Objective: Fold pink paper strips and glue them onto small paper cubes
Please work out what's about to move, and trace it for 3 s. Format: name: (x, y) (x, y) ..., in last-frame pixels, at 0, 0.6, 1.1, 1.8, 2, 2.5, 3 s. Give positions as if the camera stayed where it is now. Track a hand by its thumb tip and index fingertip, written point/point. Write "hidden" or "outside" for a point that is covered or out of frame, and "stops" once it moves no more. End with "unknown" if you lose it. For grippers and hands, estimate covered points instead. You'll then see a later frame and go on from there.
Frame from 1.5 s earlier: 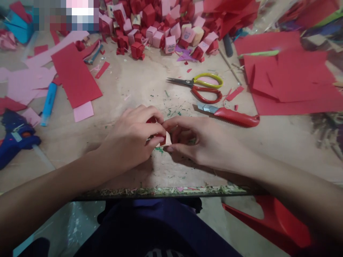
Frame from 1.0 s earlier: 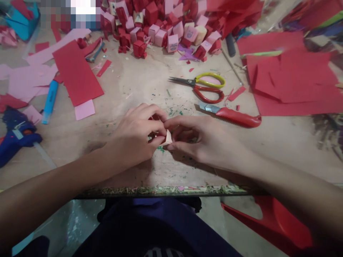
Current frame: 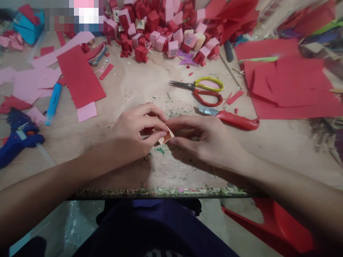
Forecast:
small cream paper box: (167, 136) (168, 135) (169, 129) (170, 127) (171, 127) (169, 127) (168, 131)
left hand: (163, 129)/(170, 133) (167, 129)/(170, 133) (161, 120)/(174, 119) (152, 112)/(163, 113) (150, 109)/(160, 107) (115, 66)/(140, 53) outside
right hand: (170, 139)/(157, 127) (169, 138)/(159, 127) (168, 136)/(160, 120) (173, 131)/(165, 124) (172, 132)/(165, 117) (173, 124)/(167, 128) (175, 124)/(174, 125)

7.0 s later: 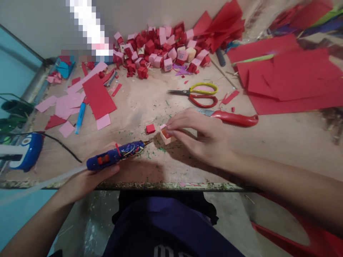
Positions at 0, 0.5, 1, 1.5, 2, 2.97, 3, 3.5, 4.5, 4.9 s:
small cream paper box: (167, 136) (170, 132) (170, 134) (175, 136) (169, 140) (166, 142) (166, 142) (164, 139) (160, 145) (156, 147)
small red paper cube: (151, 128) (151, 128) (151, 128) (152, 129) (153, 135) (157, 136) (156, 135) (156, 131) stops
blue hot glue gun: (117, 154) (66, 141) (69, 141) stops
left hand: (116, 161)/(118, 151) (68, 147)/(67, 134) unknown
right hand: (171, 130)/(166, 133) (168, 122)/(168, 122) (167, 125)/(165, 126) (172, 128)/(165, 132) (169, 134)/(163, 135) (167, 134)/(167, 137) (168, 134)/(167, 137) (164, 134)/(161, 141) (161, 140)/(158, 144) (159, 140)/(157, 144)

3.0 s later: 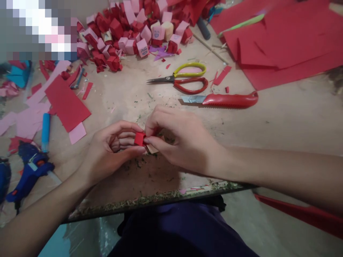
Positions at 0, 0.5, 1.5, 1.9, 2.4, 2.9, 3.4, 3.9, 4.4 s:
small cream paper box: (152, 146) (148, 144) (145, 152) (140, 155) (141, 151) (139, 153) (139, 154) (144, 150) (146, 148)
left hand: (148, 148)/(143, 132) (142, 140)/(139, 125) (140, 138)/(142, 126) (134, 138)/(144, 123) (133, 136)/(141, 129) (133, 136)/(142, 126) (135, 136)/(144, 129) (137, 140)/(142, 122) (140, 140)/(143, 123)
right hand: (152, 135)/(151, 140) (146, 137)/(144, 146) (144, 145)/(143, 149) (142, 146)/(142, 149) (147, 145)/(140, 147) (149, 145)/(142, 148) (148, 143)/(141, 146) (152, 139)/(143, 146) (154, 138)/(144, 144)

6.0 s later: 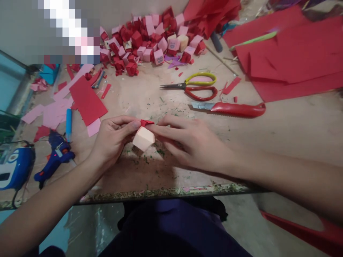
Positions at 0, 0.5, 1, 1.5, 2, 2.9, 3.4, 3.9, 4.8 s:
small cream paper box: (144, 139) (141, 142) (143, 137) (156, 127) (157, 131) (157, 133) (156, 138) (155, 141) (154, 135)
small red paper cube: (146, 124) (146, 127) (148, 126) (142, 120) (150, 128) (151, 133) (153, 141) (152, 143) (152, 136)
left hand: (144, 121)/(139, 123) (145, 121)/(143, 124) (148, 127)/(143, 127) (140, 119)/(137, 115) (146, 130)/(149, 126) (150, 135)/(153, 128) (152, 137)/(152, 137) (153, 137)/(157, 135) (148, 140)/(153, 132)
right hand: (164, 136)/(146, 132) (166, 141)/(149, 133) (165, 139)/(149, 138) (153, 137)/(153, 116) (155, 137)/(149, 113) (153, 141)/(146, 121) (152, 146)/(142, 120) (152, 148)/(143, 112) (151, 143)/(144, 128)

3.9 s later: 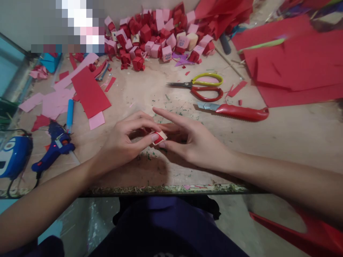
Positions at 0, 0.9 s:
small red paper cube: (158, 140) (158, 132)
right hand: (158, 145)/(150, 107) (158, 139)/(150, 124)

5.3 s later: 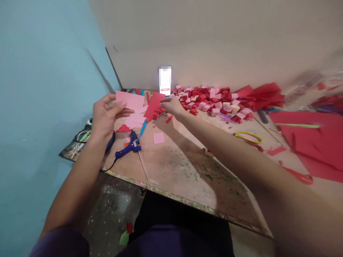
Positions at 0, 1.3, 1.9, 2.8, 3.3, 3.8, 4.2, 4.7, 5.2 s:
pink paper strip: (130, 101) (203, 151) (202, 156) (201, 157) (202, 155) (201, 154) (198, 153) (197, 153) (199, 158)
left hand: (130, 103)/(124, 100) (198, 154)/(206, 149) (201, 159)/(203, 157) (200, 157)/(199, 162) (200, 157)/(197, 162) (198, 156)/(197, 161) (197, 154)/(193, 160) (196, 153)/(195, 159) (198, 157)/(195, 162)
right hand: (158, 101)/(158, 100) (207, 150)/(203, 158) (204, 155)/(198, 157) (204, 155)/(200, 158) (203, 154)/(199, 158) (205, 153)/(200, 160) (203, 153)/(200, 161) (203, 156)/(202, 162) (203, 161)/(203, 165)

